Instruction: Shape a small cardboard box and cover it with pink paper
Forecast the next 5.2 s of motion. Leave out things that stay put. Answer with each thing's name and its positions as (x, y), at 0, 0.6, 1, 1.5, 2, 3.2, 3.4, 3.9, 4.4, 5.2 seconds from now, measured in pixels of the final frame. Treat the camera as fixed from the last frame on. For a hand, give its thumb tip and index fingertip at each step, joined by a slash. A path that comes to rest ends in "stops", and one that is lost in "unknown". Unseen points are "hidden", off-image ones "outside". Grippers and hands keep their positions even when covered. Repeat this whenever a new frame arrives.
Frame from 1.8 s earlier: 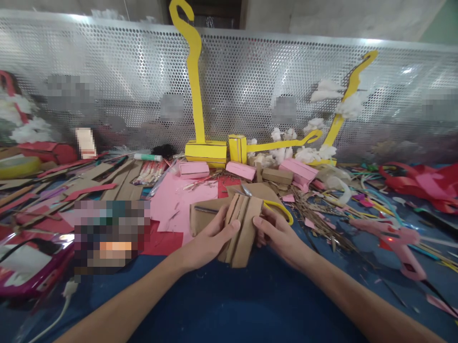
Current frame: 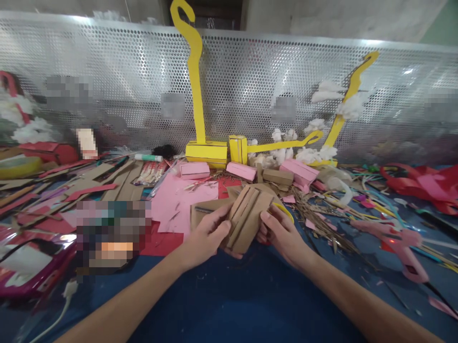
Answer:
left hand: (236, 221)/(242, 199) (234, 227)/(241, 199) (237, 221)/(241, 200) (236, 226)/(247, 204) (236, 229)/(248, 204) (236, 229)/(237, 233) (235, 228)/(238, 228) (231, 219)/(234, 233) (234, 230)/(235, 233) (230, 226)/(229, 234)

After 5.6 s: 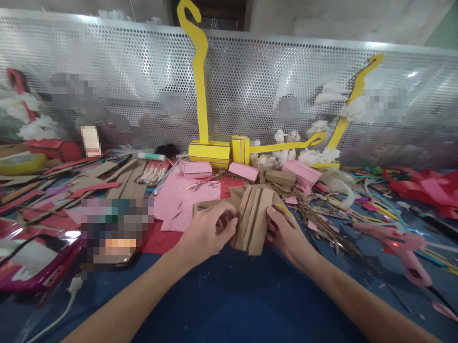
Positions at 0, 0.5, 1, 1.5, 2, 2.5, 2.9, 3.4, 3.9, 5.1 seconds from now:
left hand: (234, 219)/(235, 221) (233, 222)/(235, 225) (235, 220)/(235, 226) (236, 219)/(236, 225) (235, 217)/(235, 224) (236, 214)/(234, 222) (233, 208)/(232, 217) (239, 219)/(241, 216) (238, 216)/(236, 221) (233, 220)/(233, 223)
right hand: (266, 207)/(267, 217) (268, 208)/(263, 205) unknown

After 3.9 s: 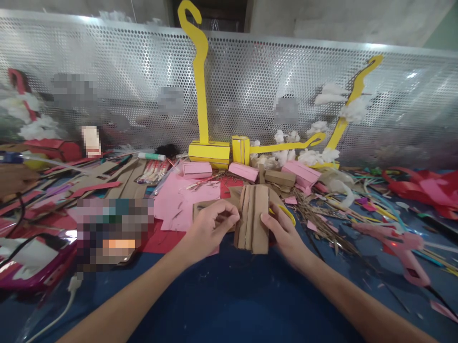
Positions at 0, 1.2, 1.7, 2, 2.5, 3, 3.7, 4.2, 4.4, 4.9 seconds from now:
small brown cardboard box: (253, 219) (254, 217) (253, 218) (252, 217) (255, 213) (260, 207) stops
left hand: (238, 216)/(236, 221) (232, 220)/(233, 223) (233, 220)/(233, 225) (233, 216)/(231, 222) (221, 202)/(223, 218) (239, 223)/(239, 225) (232, 216)/(232, 219) (243, 220)/(244, 216) (244, 222)/(245, 215) (244, 227)/(242, 213)
right hand: (261, 212)/(255, 201) (259, 219)/(261, 197) (261, 216)/(260, 198) (262, 213)/(259, 197) (265, 209)/(261, 195) (267, 209)/(268, 194) (265, 210)/(265, 197) stops

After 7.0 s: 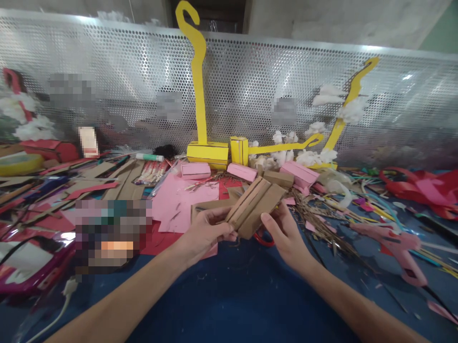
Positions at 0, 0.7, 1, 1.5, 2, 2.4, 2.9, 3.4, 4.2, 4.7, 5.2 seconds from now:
left hand: (240, 230)/(241, 211) (241, 226)/(239, 210) (241, 226)/(240, 210) (236, 234)/(242, 209) (242, 224)/(242, 213) (238, 230)/(240, 210) (236, 230)/(239, 209) (234, 219)/(235, 221) (221, 201)/(225, 214) (234, 219)/(233, 219) (230, 216)/(230, 219)

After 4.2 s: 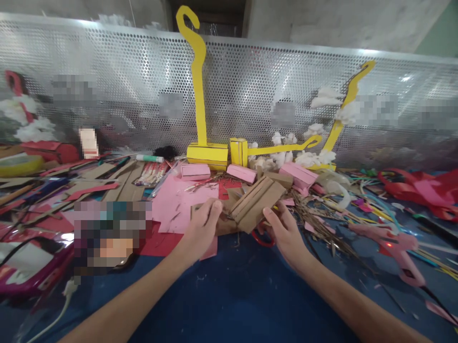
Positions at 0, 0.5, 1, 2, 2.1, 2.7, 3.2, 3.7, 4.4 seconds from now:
left hand: (221, 202)/(225, 215) (233, 220)/(232, 219) (229, 217)/(230, 220) (229, 220)/(229, 222) (228, 219)/(229, 222) (224, 210)/(225, 215) (234, 219)/(228, 216) (241, 218)/(241, 214) (244, 224)/(243, 212)

